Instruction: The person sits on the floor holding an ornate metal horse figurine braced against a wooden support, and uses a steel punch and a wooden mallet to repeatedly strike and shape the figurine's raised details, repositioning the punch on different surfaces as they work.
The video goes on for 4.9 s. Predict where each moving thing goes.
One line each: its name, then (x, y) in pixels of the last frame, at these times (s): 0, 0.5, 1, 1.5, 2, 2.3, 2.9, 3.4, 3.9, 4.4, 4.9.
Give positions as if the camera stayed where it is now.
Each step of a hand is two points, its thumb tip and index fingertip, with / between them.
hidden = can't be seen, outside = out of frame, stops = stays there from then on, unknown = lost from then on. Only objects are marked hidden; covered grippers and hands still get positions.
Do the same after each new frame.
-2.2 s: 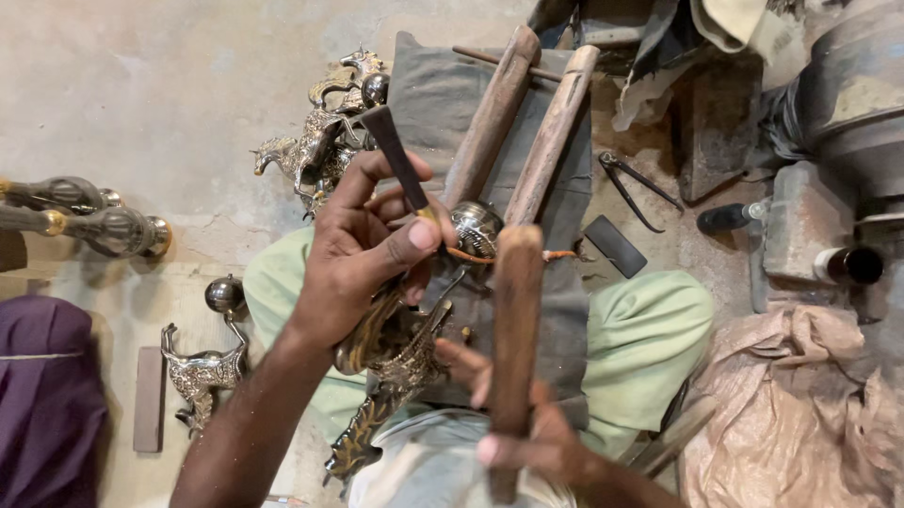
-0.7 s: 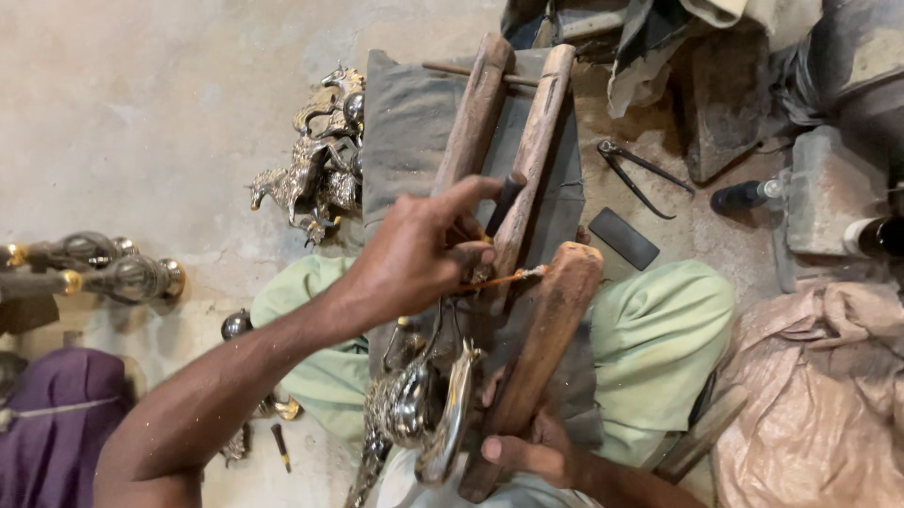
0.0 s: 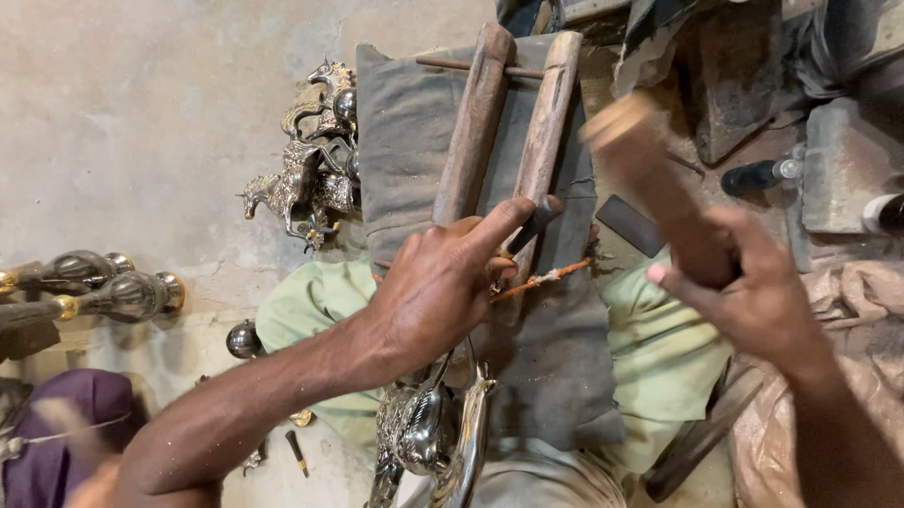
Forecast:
steel punch: (530, 230) (527, 230) (533, 231) (537, 233) (540, 239) (541, 242) (539, 241) (549, 256) stops
wooden mallet stick: (667, 200) (748, 130) (665, 208) (679, 212) (733, 204) (671, 248) (695, 258) (712, 255) (646, 270) (651, 268) (732, 252)
left hand: (495, 273)/(537, 200) (494, 276)/(537, 202) (493, 274)/(533, 198) (494, 279)/(539, 205) (491, 281)/(553, 214) (489, 276)/(546, 220) (498, 272)/(549, 229) (507, 277)/(558, 238) (500, 273)/(545, 244) (496, 272)/(547, 241) (499, 274)/(553, 242)
right hand: (656, 277)/(679, 225) (712, 247)/(739, 214) (700, 257)/(716, 209) (706, 270)/(720, 224) (688, 295)/(715, 247) (682, 305)/(707, 253) (668, 339)/(701, 289) (640, 315)/(668, 297) (658, 315)/(681, 283) (656, 307)/(690, 268) (650, 309)/(674, 296)

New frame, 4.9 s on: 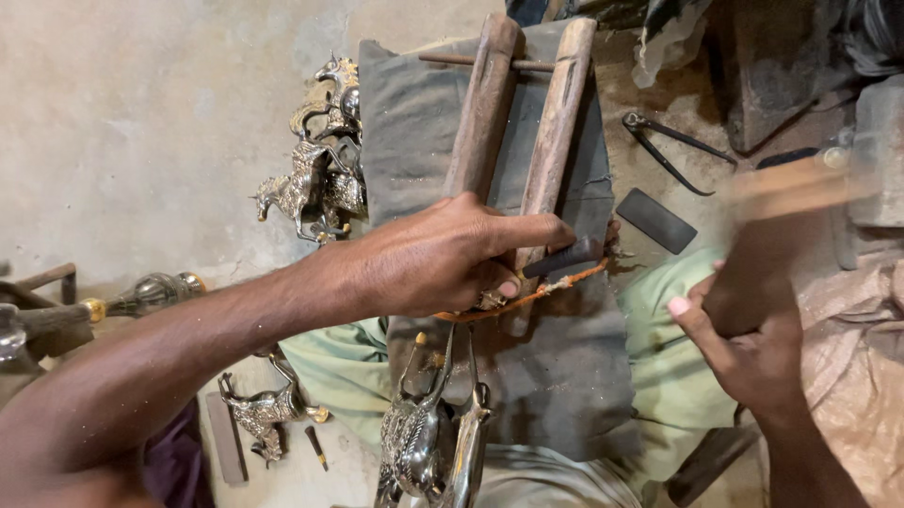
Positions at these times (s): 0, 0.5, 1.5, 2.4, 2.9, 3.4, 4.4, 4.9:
steel punch: (559, 260) (559, 260) (556, 266) (556, 264) (558, 259) (560, 261) (577, 256) (578, 255)
wooden mallet stick: (767, 247) (801, 254) (677, 277) (822, 261) (851, 270) (818, 220) (797, 244) outside
left hand: (510, 276)/(567, 243) (507, 277)/(568, 245) (515, 284)/(563, 252) (513, 289)/(573, 248) (521, 280)/(579, 240) (525, 296)/(576, 241) (540, 296)/(604, 230) (543, 297)/(604, 232)
right hand: (674, 308)/(701, 294) (675, 301)/(697, 306) (682, 307)/(720, 271) (705, 297)/(739, 272) (742, 283)/(768, 259) (752, 286)/(775, 256) (760, 281)/(808, 236) (764, 284)/(810, 234)

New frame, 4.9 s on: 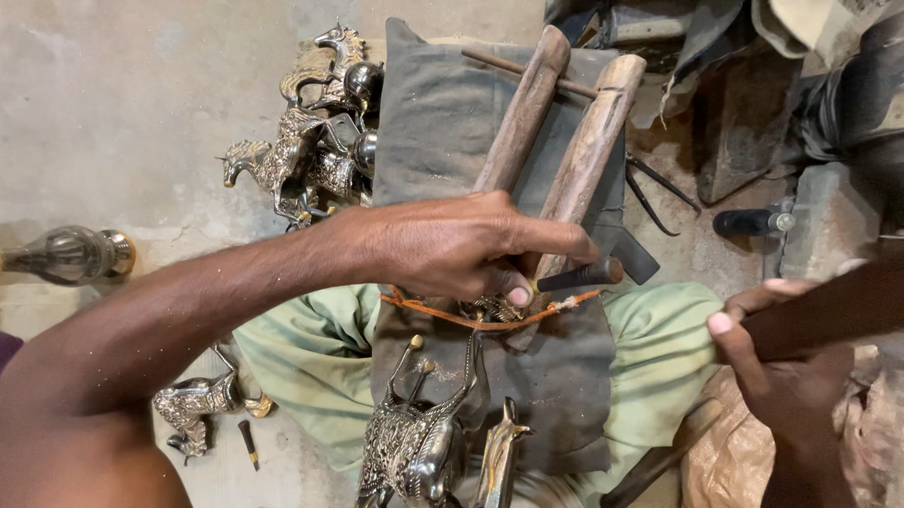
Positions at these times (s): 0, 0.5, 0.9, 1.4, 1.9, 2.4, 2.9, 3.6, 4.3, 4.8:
steel punch: (573, 277) (572, 279) (571, 277) (569, 275) (565, 272) (555, 260) (566, 262) (573, 268) (582, 268) (585, 263)
wooden mallet stick: (833, 310) (838, 305) (838, 299) (839, 306) (836, 306) (854, 229) (864, 212) outside (781, 261) (784, 250)
left hand: (534, 313)/(600, 259) (531, 309)/(597, 262) (532, 311)/(606, 258) (526, 311)/(600, 259) (526, 304)/(599, 258) (527, 291)/(585, 237) (529, 301)/(595, 240) (539, 309)/(604, 250) (539, 305)/(601, 250) (544, 308)/(607, 244)
right hand: (711, 323)/(755, 284) (716, 328)/(752, 297) (721, 321)/(772, 277) (713, 320)/(769, 264) (730, 310)/(778, 265) (758, 306)/(783, 255) (764, 275)/(805, 228) (788, 269)/(855, 232) (824, 264)/(839, 255) (832, 271)/(863, 257)

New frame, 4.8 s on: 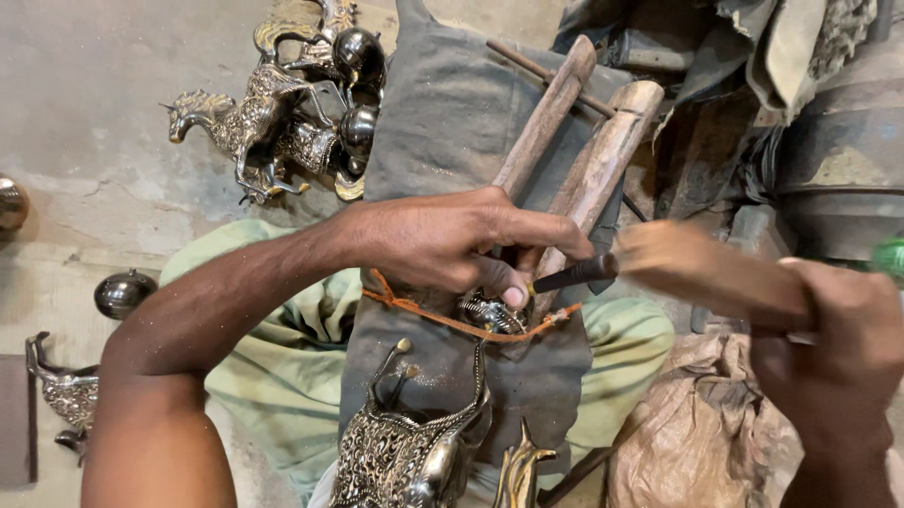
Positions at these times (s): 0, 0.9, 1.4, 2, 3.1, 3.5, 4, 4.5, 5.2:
ornate metal horse figurine: (397, 450) (397, 449) (398, 448) (396, 443) (440, 345) (424, 332) (421, 347) (418, 367) (417, 372)
steel punch: (569, 275) (570, 272) (563, 264) (552, 257) (413, 163) (362, 178) (480, 176) (496, 212) hidden
wooden mallet stick: (723, 278) (840, 306) (843, 319) (696, 265) (642, 359) (537, 337) (740, 336) (598, 187) (571, 201)
left hand: (527, 315)/(590, 259) (529, 318)/(599, 259) (532, 307)/(600, 249) (516, 299)/(574, 248) (422, 217)/(416, 153) (387, 232)/(377, 175) (483, 215)/(472, 143) (471, 229)/(498, 185) (473, 228)/(505, 178)
right hand: (758, 300)/(786, 292) (755, 294)/(782, 274) (777, 293)/(817, 268) (753, 293)/(784, 248) (561, 424)/(577, 354) (493, 377)/(504, 340) (606, 341)/(646, 316) (643, 226)/(672, 215) (661, 238)/(684, 210)

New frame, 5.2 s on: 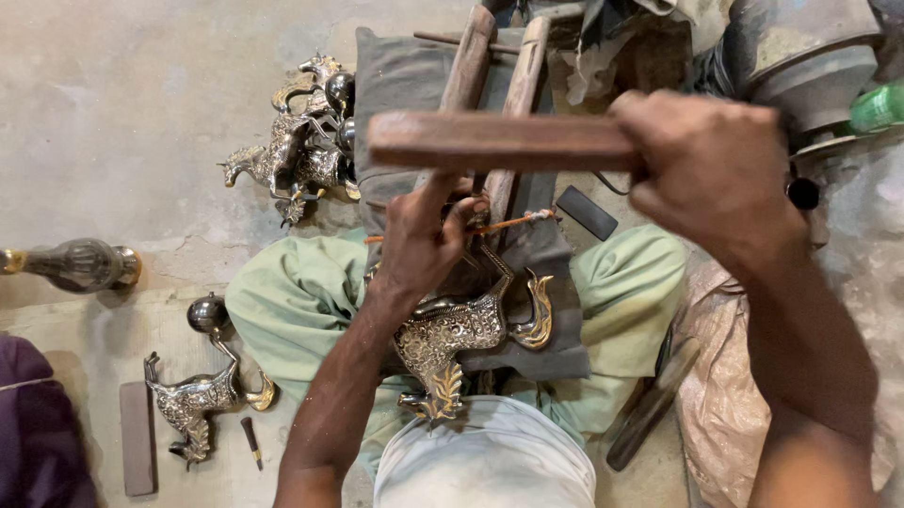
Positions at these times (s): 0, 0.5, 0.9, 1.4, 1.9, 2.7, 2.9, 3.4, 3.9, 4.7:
steel punch: hidden hidden (474, 180) (465, 178) (456, 176) (464, 167) (467, 172) (465, 172) (468, 171) hidden
wooden mallet stick: (530, 143) (541, 134) (550, 142) (542, 153) (541, 122) (506, 88) (514, 114) (516, 119) (509, 113) (519, 156)
left hand: (464, 199)/(467, 136) (467, 201)/(473, 138) (447, 208)/(474, 145) (449, 209)/(482, 153) (462, 194)/(436, 146) (464, 191)/(447, 139) (467, 194)/(446, 140) (470, 190)/(450, 138) (469, 192)/(454, 138) (469, 200)/(459, 159)
right hand: (618, 148)/(624, 115) (638, 162)/(628, 128) (648, 177)/(637, 144) (646, 170)/(643, 136) (629, 146)/(626, 105) (602, 100)/(597, 65) (609, 111)/(608, 77) (625, 135)/(610, 89) (631, 143)/(604, 99) (634, 158)/(603, 107)

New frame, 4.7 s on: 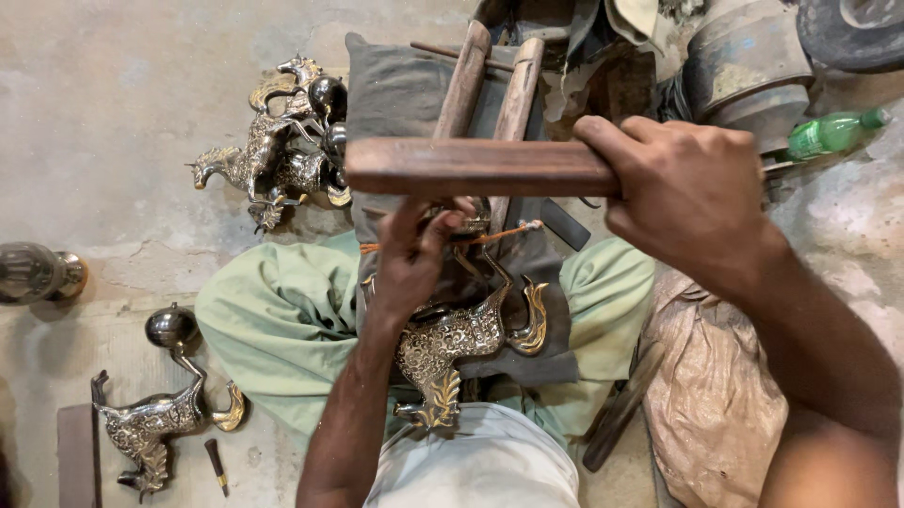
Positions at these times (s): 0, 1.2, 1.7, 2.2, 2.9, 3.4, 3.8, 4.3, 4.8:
steel punch: hidden (437, 194) (439, 191) (437, 194) (437, 194) (442, 195) (446, 209) (451, 199) (453, 212)
wooden mallet stick: (506, 168) (523, 58) (597, 29) (650, 36) (561, 109) (576, 127) (578, 154) (582, 156) (591, 168)
left hand: (456, 210)/(449, 168) (460, 211)/(429, 174) (461, 210)/(429, 172) (459, 215)/(426, 174) (460, 212)/(430, 173) (449, 213)/(437, 169) (440, 216)/(445, 175) (440, 219)/(450, 175) (453, 220)/(457, 181)
right hand: (613, 174)/(586, 125) (647, 80)/(628, 32) (674, 89)/(656, 23) (656, 80)/(652, 19) (680, 87)/(672, 51) (672, 119)/(674, 73) (693, 152)/(675, 93) (698, 199)/(684, 113) (685, 204)/(684, 112)

